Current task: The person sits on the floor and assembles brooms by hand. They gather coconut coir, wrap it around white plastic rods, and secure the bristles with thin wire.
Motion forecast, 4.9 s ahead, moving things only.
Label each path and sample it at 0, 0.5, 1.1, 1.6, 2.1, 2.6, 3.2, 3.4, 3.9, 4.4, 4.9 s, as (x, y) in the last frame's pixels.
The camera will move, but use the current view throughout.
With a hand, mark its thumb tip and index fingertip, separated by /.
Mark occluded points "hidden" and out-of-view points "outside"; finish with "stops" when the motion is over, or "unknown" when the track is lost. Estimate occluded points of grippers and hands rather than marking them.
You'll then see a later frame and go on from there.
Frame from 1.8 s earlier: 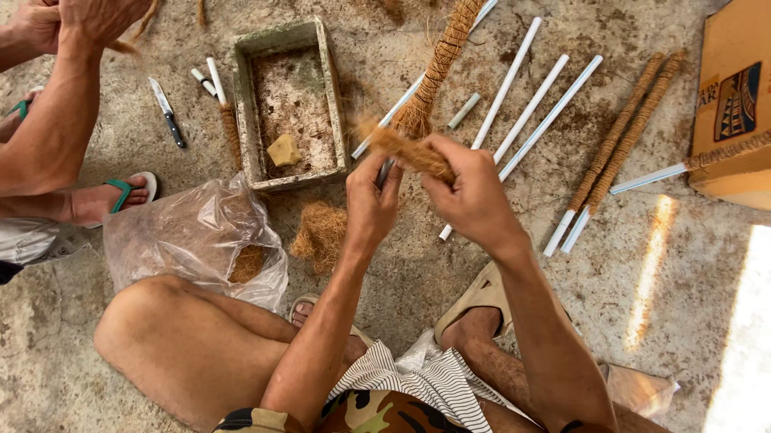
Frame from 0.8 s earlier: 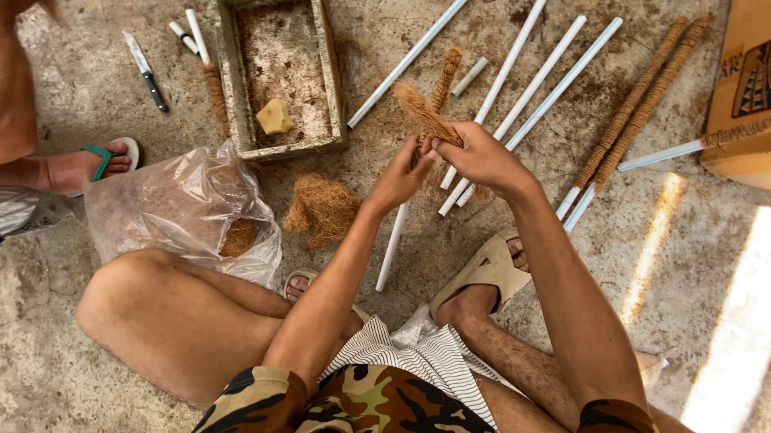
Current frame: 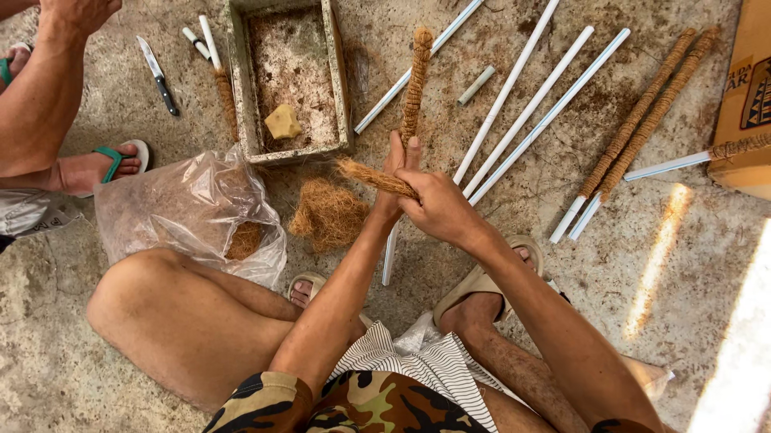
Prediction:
white rod partly wrapped in coir: (407, 138) (397, 144) (408, 150) (435, 175) (423, 148) (432, 146) (439, 151) (441, 152) (449, 153) (452, 154) (445, 156)
long strip of brown coir fiber: (383, 182) (435, 154) (497, 184) (578, 154) (587, 87) (434, 161) (440, 177) (444, 179) stops
left hand: (410, 123)/(403, 127) (383, 117)/(392, 127) (420, 129)/(413, 121) (461, 162)/(450, 147) (443, 121)/(443, 119) (428, 99)/(450, 116) (441, 110)/(435, 119) (460, 124)/(440, 117) (455, 118)/(452, 117) (466, 125)/(473, 127) (455, 122)/(469, 135)
right hand: (403, 200)/(397, 203) (442, 181)/(437, 179) (500, 209)/(491, 212) (564, 176)/(555, 177) (562, 83)/(562, 89) (429, 163)/(425, 168) (431, 172)/(431, 175) (437, 168)/(439, 170) (448, 156)/(447, 159) (450, 155)/(458, 157) (440, 166)/(450, 159)

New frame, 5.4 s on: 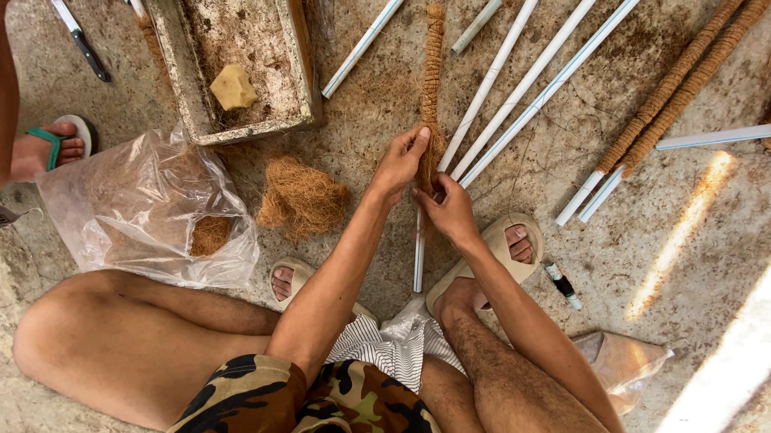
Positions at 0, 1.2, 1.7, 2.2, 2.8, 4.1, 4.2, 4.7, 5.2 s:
white rod partly wrapped in coir: (428, 147) (421, 145) (414, 148) (404, 146) (399, 144) (398, 165) (391, 168) (423, 202) (453, 117)
long strip of brown coir fiber: (428, 178) (421, 180) (416, 184) (407, 179) (413, 185) (414, 195) (411, 198) (440, 230) (456, 173)
left hand: (441, 108)/(436, 108) (431, 111)/(424, 109) (425, 106)/(424, 106) (414, 104)/(409, 104) (407, 104)/(403, 103) (398, 110)/(411, 107) (392, 117)/(410, 120) (439, 138)/(457, 155) (458, 88)/(478, 83)
right hand: (405, 184)/(416, 177) (419, 178)/(427, 172) (422, 176)/(426, 169) (428, 189)/(430, 193) (503, 271)/(512, 279) (560, 96)/(567, 46) (516, 67)/outside (559, 92)/(577, 58) (487, 133)/(499, 137)

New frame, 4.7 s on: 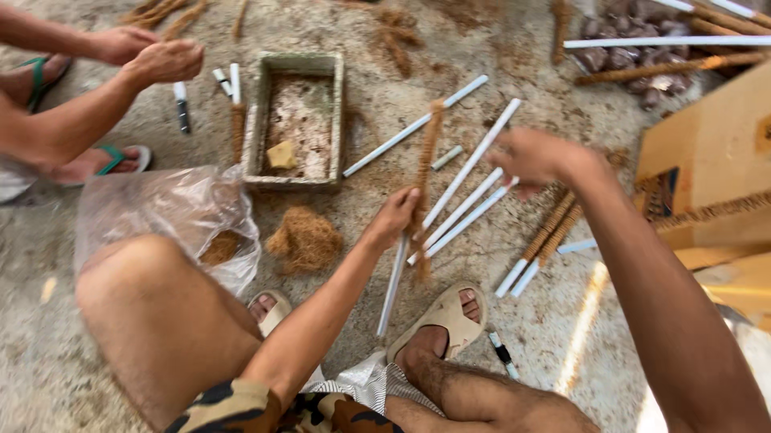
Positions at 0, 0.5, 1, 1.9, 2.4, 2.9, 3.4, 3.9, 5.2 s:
white rod partly wrapped in coir: (413, 214) (436, 174) (394, 191) (397, 178) (400, 179) (402, 183) (404, 186) (406, 198) (401, 210)
long strip of brown coir fiber: (420, 235) (433, 207) (393, 216) (398, 211) (400, 211) (403, 214) (405, 219) (407, 232) (402, 260)
left hand: (429, 175)/(436, 191) (441, 155)/(450, 162) (398, 140)/(402, 143) (398, 155)/(412, 163) (402, 153)/(416, 163) (407, 157)/(407, 162) (407, 167)/(418, 179) (409, 174)/(413, 180) (403, 191)/(411, 198)
right hand: (487, 160)/(496, 155) (453, 182)/(459, 189) (398, 198)/(404, 192) (402, 187)/(408, 183) (401, 186)/(405, 182) (411, 193)/(411, 187) (410, 199)/(415, 200) (410, 201)/(410, 201) (409, 209)/(420, 209)

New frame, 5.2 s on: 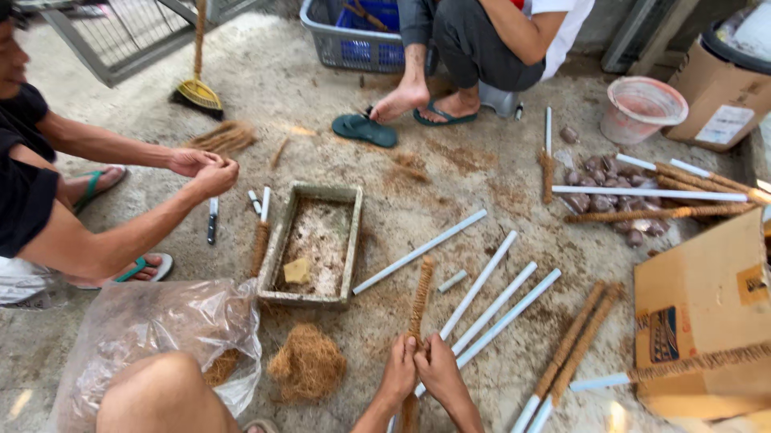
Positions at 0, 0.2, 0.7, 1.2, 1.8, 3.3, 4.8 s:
left hand: (413, 330)/(420, 336) (407, 336)/(411, 335) (406, 334)/(418, 343) (406, 332)/(402, 326) (408, 334)/(410, 334) (408, 337)/(418, 345) (408, 340)/(403, 333)
right hand: (417, 345)/(427, 345) (412, 356)/(421, 353) (414, 365)/(416, 363) (419, 361)/(420, 360) (418, 362)/(421, 358) (410, 369)/(414, 359) (418, 368)/(416, 366)

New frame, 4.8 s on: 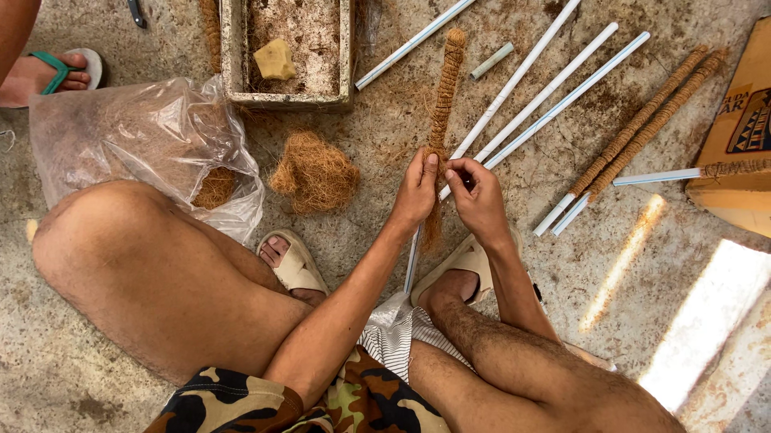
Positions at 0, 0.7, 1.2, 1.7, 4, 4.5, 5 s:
white rod partly wrapped in coir: (434, 160) (435, 157) (436, 155) (432, 154) hidden hidden (284, 104)
left hand: (437, 143)/(428, 134) (439, 145)/(432, 136) (439, 144)/(446, 141) (438, 143)/(447, 148) unknown

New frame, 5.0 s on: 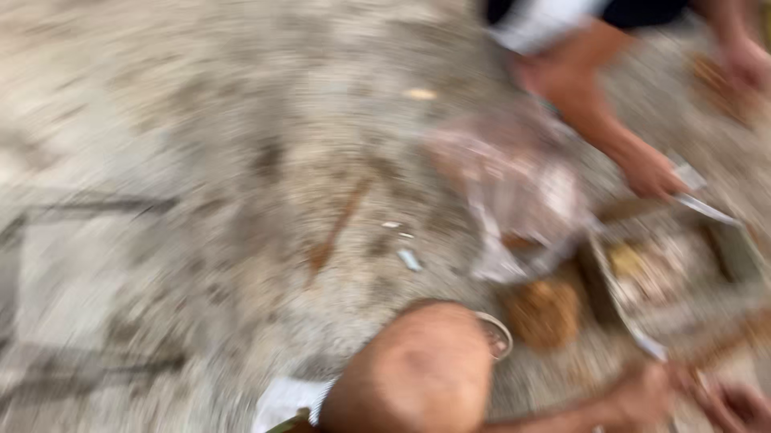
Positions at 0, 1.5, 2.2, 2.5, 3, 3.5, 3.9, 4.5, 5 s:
white rod partly wrapped in coir: (693, 364) outside outside outside outside outside outside outside outside
left hand: (664, 385)/(690, 382) outside outside outside outside outside outside outside outside
right hand: (686, 379)/(715, 401) outside outside outside outside outside outside outside outside

